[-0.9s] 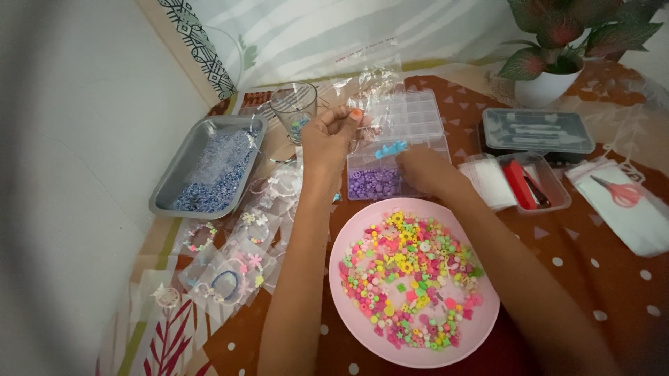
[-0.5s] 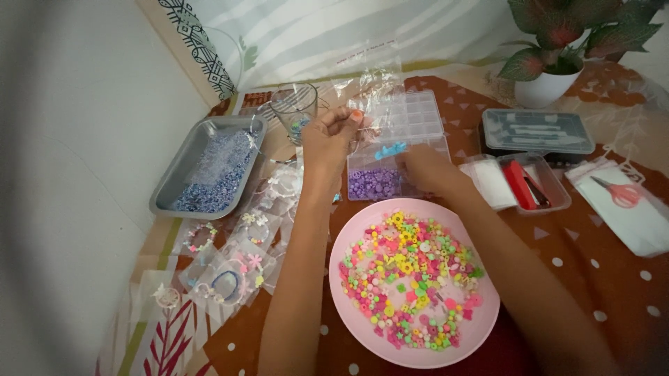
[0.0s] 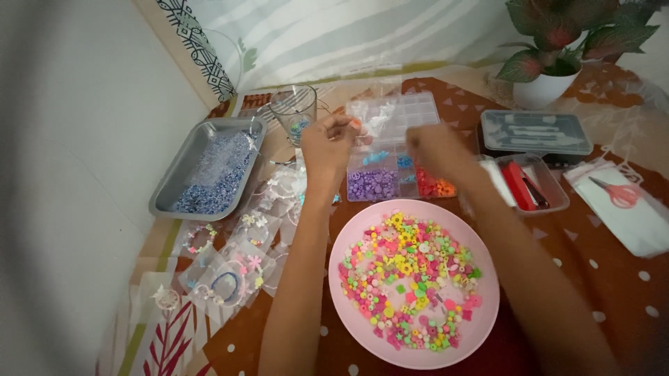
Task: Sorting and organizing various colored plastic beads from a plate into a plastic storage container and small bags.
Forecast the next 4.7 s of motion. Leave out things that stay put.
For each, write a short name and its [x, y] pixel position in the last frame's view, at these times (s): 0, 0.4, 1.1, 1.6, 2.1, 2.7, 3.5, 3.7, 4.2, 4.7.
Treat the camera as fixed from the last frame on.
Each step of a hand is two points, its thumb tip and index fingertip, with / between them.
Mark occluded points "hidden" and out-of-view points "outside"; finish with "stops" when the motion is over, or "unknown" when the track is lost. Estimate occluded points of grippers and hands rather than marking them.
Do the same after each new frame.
clear plastic bag with blue beads: [373, 117] [397, 135] [400, 131] [377, 112] [373, 105] [374, 105] [394, 131] [401, 138] [397, 145] [378, 116]
left hand: [360, 122]/[359, 119] [383, 138]/[391, 141] [384, 128]/[386, 124] [362, 116]/[361, 114] [358, 112]/[356, 111] [358, 112]/[356, 110] [381, 132]/[379, 131] [397, 138]/[392, 138] [391, 133]/[392, 125] [365, 117]/[367, 114]
right hand: [419, 155]/[414, 156] [436, 105]/[432, 112] [423, 100]/[417, 94] [414, 180]/[411, 183] [413, 184]/[410, 182] [407, 180]/[403, 179] [428, 101]/[428, 100] [418, 104]/[424, 104] [412, 125]/[410, 123] [436, 107]/[433, 108]

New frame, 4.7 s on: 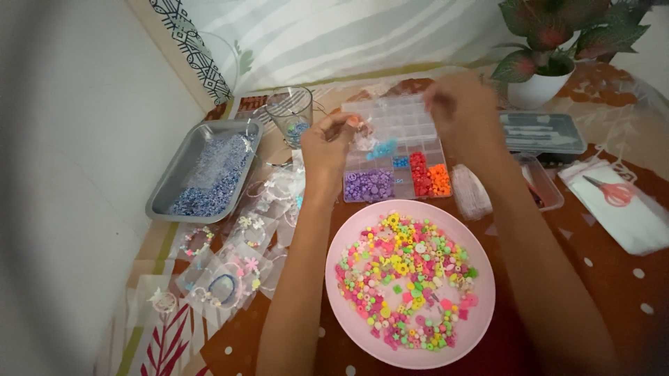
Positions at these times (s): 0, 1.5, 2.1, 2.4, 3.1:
clear plastic bag with blue beads: [372, 117] [368, 105] [402, 131] [393, 124] [382, 103]
left hand: [359, 118]/[361, 115] [354, 112]/[352, 112] [391, 134]/[393, 133] [380, 124]/[385, 120] [393, 135]/[390, 111]
right hand: [430, 107]/[426, 108] [405, 169]/[406, 171] [436, 93]/[423, 98] [439, 79]/[425, 67] [403, 112]/[414, 116]

